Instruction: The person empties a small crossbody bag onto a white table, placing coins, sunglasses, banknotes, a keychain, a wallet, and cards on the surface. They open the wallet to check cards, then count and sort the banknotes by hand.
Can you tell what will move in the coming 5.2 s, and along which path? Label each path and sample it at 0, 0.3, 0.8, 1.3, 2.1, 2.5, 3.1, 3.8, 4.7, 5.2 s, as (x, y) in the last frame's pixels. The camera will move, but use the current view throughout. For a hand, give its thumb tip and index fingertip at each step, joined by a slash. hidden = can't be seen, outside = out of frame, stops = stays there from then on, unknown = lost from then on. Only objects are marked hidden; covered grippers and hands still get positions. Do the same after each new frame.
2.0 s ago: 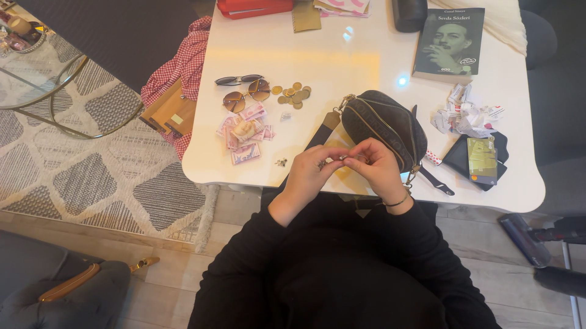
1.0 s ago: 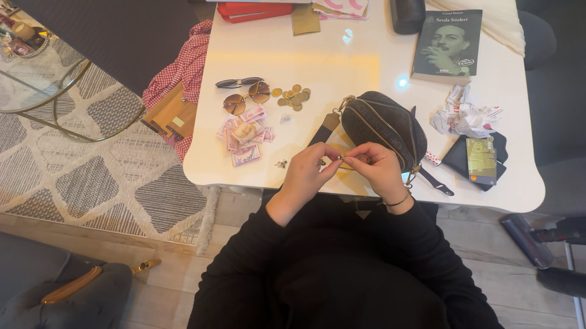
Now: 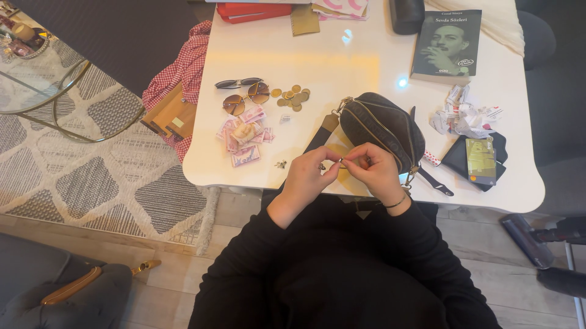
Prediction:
metal charm bracelet: (340, 163) (340, 164) (339, 166) (339, 164) (340, 163) (340, 164) (341, 164) (339, 165) (344, 164) (356, 157)
left hand: (337, 165)/(337, 159) (336, 165)/(335, 159) (335, 165)/(336, 159) (335, 163)/(338, 157) (338, 162)/(338, 153) (337, 163)/(338, 154) (338, 163)/(337, 159) (337, 166)/(336, 156) (338, 164)/(340, 151) (273, 171)/(274, 165)
right hand: (343, 164)/(348, 159) (344, 166)/(347, 162) (345, 166)/(346, 161) (344, 164)/(345, 159) (345, 162)/(345, 156) (346, 161)/(346, 157) (345, 163)/(345, 158) (344, 166)/(345, 161) (344, 162)/(348, 169) (361, 149)/(359, 164)

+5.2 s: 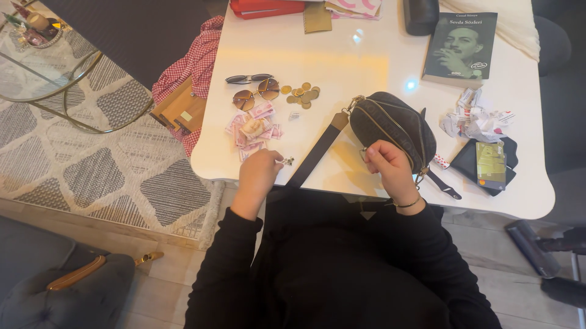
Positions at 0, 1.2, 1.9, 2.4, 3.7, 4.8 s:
metal charm bracelet: (364, 155) (365, 155) (368, 142) (368, 145) (373, 140) (373, 147)
left hand: (279, 166)/(281, 160) (287, 164)/(289, 160) (345, 155)/(345, 147) (362, 140)/(365, 136) (375, 126)/(380, 119) (372, 133)/(380, 117)
right hand: (369, 148)/(367, 163) (369, 148)/(367, 162) (371, 148)/(362, 141) (373, 150)/(366, 153) (382, 146)/(366, 144) (379, 146)/(368, 150)

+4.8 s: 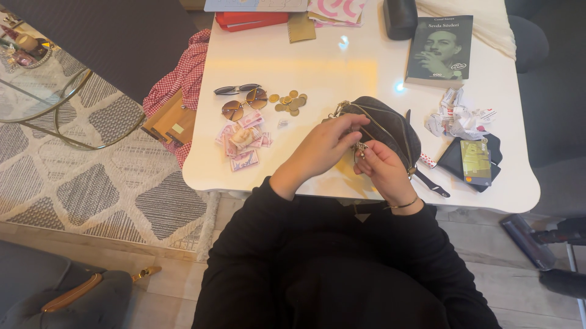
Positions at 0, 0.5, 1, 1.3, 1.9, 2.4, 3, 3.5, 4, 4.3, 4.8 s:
black crossbody bag: (383, 131) (373, 140) (361, 150) (356, 149) (360, 144) (364, 143) (365, 135) (352, 136) (341, 138) (338, 138) (344, 141)
metal charm bracelet: (362, 150) (408, 138) (374, 143) (368, 146) (351, 145) (350, 155) hidden hidden hidden hidden hidden
smartwatch with dark strap: (422, 175) (422, 175) (422, 175) (422, 175) (422, 175) (422, 175) (422, 175) (422, 175) (422, 175) (422, 175) (411, 165)
left hand: (358, 136)/(365, 121) (365, 144)/(367, 137) (341, 165)/(343, 167) (345, 186)/(345, 169) (347, 185)/(353, 172) (341, 177)/(347, 169) (344, 151)/(354, 142) (328, 124)/(342, 121) (310, 140)/(331, 116) (309, 143)/(324, 133) (329, 143)/(342, 141)
right hand: (367, 149)/(357, 154) (425, 135)/(416, 142) (386, 137)/(376, 144) (378, 138)/(370, 149) (362, 142)/(353, 152) (354, 159)/(357, 161) (364, 154)/(365, 146) (338, 181)/(338, 146) (364, 167)/(359, 157) (407, 158)/(409, 148) (414, 180)/(421, 172)

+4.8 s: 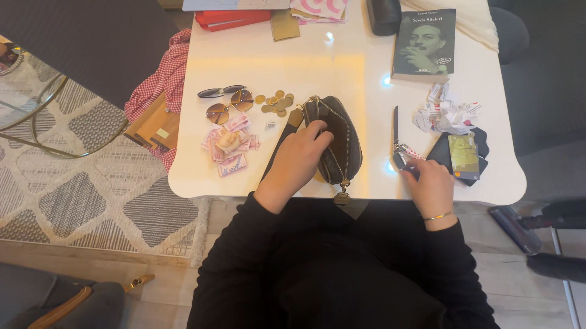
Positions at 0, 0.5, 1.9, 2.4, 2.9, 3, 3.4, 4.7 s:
left hand: (318, 142)/(330, 140) (316, 146)/(332, 135) (309, 138)/(330, 125) (310, 138)/(327, 130) (310, 140)/(331, 128) (308, 143)/(331, 127) (304, 144)/(327, 119) (306, 141)/(322, 116)
right hand: (403, 175)/(410, 166) (388, 179)/(393, 178) (339, 149)/(341, 154) (347, 152)/(335, 139) (409, 160)/(413, 148) (401, 153)/(406, 136) (337, 150)/(334, 135) (470, 162)/(480, 145)

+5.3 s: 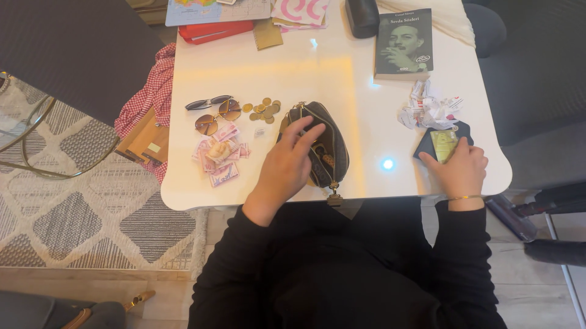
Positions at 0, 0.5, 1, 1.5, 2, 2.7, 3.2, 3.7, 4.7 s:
stack of bank cards with yellow-green top card: (444, 146) (407, 158) (386, 169) (382, 160) (375, 159) (386, 173) (389, 209) (370, 232) (351, 143)
black card wallet: (431, 146) (414, 148) (405, 145) (402, 153) (405, 154) (402, 161) (380, 164) (372, 168) (357, 185)
crumpled paper receipts: (428, 108) (417, 110) (404, 110) stops
left hand: (302, 154)/(320, 126) (353, 178)/(383, 163) (396, 180)/(390, 152) (377, 166)/(374, 156) (369, 165)/(368, 158) (378, 175)/(380, 169) (377, 200)/(381, 205) (357, 223)/(360, 225) (357, 177)/(359, 173)
right hand: (422, 156)/(461, 142) (397, 170)/(419, 151) (374, 175)/(390, 148) (421, 145)/(430, 144) (427, 145)/(435, 143) (426, 157)/(414, 157) (419, 166)/(394, 155) (417, 156)/(390, 151) (393, 166)/(366, 170)

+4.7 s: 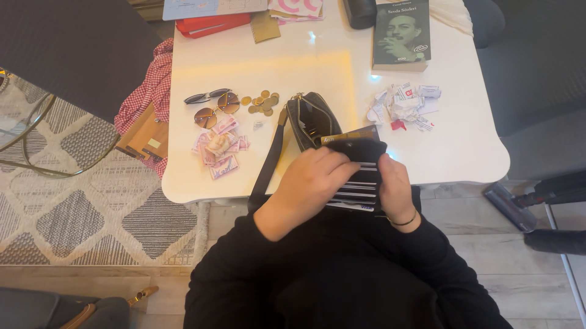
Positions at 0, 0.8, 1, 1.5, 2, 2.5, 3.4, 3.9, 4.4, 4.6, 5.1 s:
black card wallet: (356, 177) (360, 167) (370, 159) (399, 146) (389, 149) (381, 152) (377, 154) (376, 155) (381, 153) (380, 154) (353, 184)
purple Visa card: hidden (351, 160) (334, 166) (305, 185) (294, 179) (306, 183) (309, 178) (308, 175) (292, 176) (297, 178) hidden
left hand: (356, 168)/(358, 164) (346, 159)/(350, 148) (334, 180)/(337, 182) (303, 184)/(296, 192) (298, 182)/(289, 189) (302, 197)/(305, 200) (309, 187)/(311, 194) (306, 188)/(314, 190) (293, 179)/(290, 184) (298, 181)/(298, 183) (318, 147)/(320, 127)
right hand: (392, 158)/(366, 163) (398, 147)/(373, 156) (412, 145)/(390, 154) (445, 136)/(418, 144) (434, 137)/(407, 141) (428, 143)/(403, 148) (421, 144)/(396, 146) (421, 143)/(394, 145) (429, 144)/(403, 145) (415, 148)/(400, 146) (384, 164)/(372, 164)

